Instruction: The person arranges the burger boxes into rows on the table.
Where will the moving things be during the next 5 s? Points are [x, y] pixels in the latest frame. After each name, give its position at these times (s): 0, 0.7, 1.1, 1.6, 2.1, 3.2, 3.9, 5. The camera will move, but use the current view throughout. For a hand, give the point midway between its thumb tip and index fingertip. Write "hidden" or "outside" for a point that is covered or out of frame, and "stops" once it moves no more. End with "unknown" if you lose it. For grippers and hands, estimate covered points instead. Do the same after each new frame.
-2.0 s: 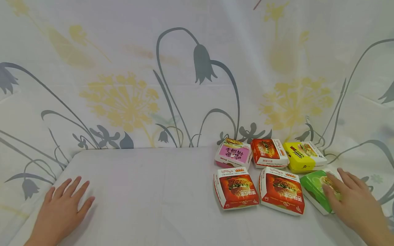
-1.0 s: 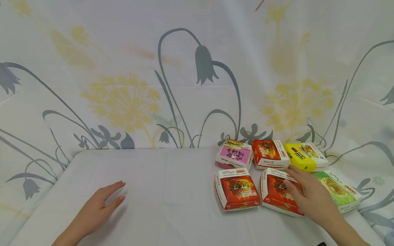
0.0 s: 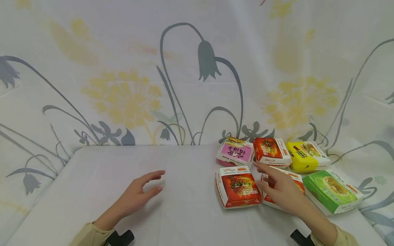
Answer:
red burger box: [238, 187] [235, 188] [227, 190] [213, 188] [198, 183] [175, 173] [173, 171] [171, 170]
left hand: [167, 179] [186, 182] [190, 182] [191, 182] [183, 176] [168, 164] [166, 161] [166, 160]
right hand: [255, 172] [242, 179] [234, 181] [221, 179] [206, 173] [189, 165] [186, 163] [182, 159]

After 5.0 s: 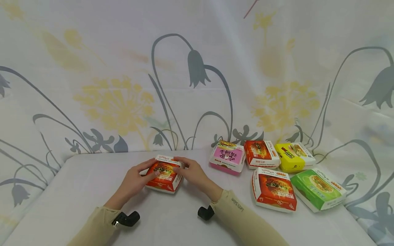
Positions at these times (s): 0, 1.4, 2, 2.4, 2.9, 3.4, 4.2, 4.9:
red burger box: [164, 174] [160, 172] [158, 172] [160, 174] [160, 172] [159, 170] [159, 165] [159, 165]
right hand: [175, 163] [174, 174] [174, 177] [176, 165] [176, 167] [174, 171] [173, 169] [178, 166]

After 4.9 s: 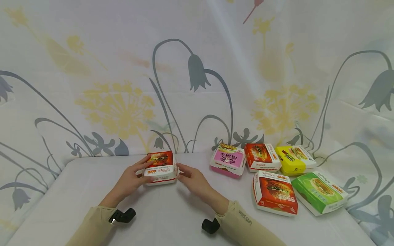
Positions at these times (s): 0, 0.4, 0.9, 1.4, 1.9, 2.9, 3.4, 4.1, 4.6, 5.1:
pink burger box: [228, 161] [228, 161] [228, 161] [227, 161] [223, 163] [219, 167] [218, 169] [213, 176] [207, 183] [199, 193]
red burger box: [262, 157] [262, 157] [262, 157] [262, 157] [257, 157] [252, 157] stops
right hand: [178, 169] [189, 161] [212, 153] [227, 151] [225, 160] [227, 159] [229, 158] [222, 165] [218, 170] [209, 179]

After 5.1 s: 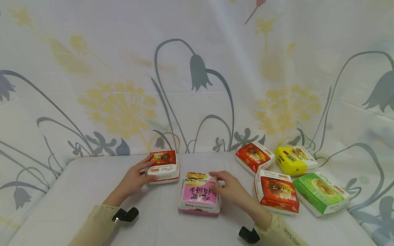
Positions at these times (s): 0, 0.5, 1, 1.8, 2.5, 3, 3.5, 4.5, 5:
pink burger box: [200, 193] [188, 201] [183, 204] [177, 206] [173, 209] [169, 210] stops
left hand: [160, 168] [160, 167] [153, 170] [164, 204] [163, 207] [156, 204] [155, 201] [159, 195] [158, 204]
right hand: [210, 179] [200, 187] [194, 189] [189, 190] [187, 194] [189, 199] [187, 198] [180, 198] [179, 198]

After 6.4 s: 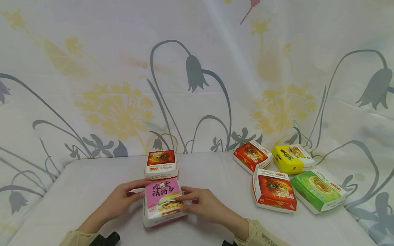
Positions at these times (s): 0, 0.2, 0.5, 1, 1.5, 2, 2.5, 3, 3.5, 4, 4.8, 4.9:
right hand: [179, 203] [178, 204] [175, 203] [171, 205] [171, 204] [183, 187] [221, 148] [258, 136] [268, 143] [262, 150] [254, 153] [254, 153]

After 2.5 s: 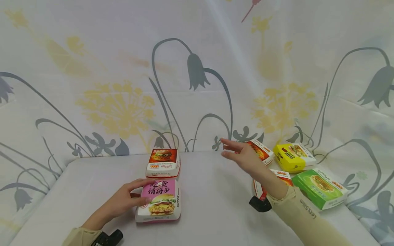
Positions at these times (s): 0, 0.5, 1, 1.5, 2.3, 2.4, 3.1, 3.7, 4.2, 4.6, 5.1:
red burger box: [255, 154] [255, 154] [255, 154] [253, 155] [249, 156] [248, 156] [234, 161] [214, 164] [208, 163] stops
left hand: [156, 188] [156, 188] [156, 188] [156, 188] [155, 188] [156, 188] [156, 188] [156, 188] [156, 187] [154, 176] [170, 159]
right hand: [222, 146] [259, 134] [270, 142] [263, 148] [255, 151] [255, 151] [240, 154] [222, 157] [216, 157] stops

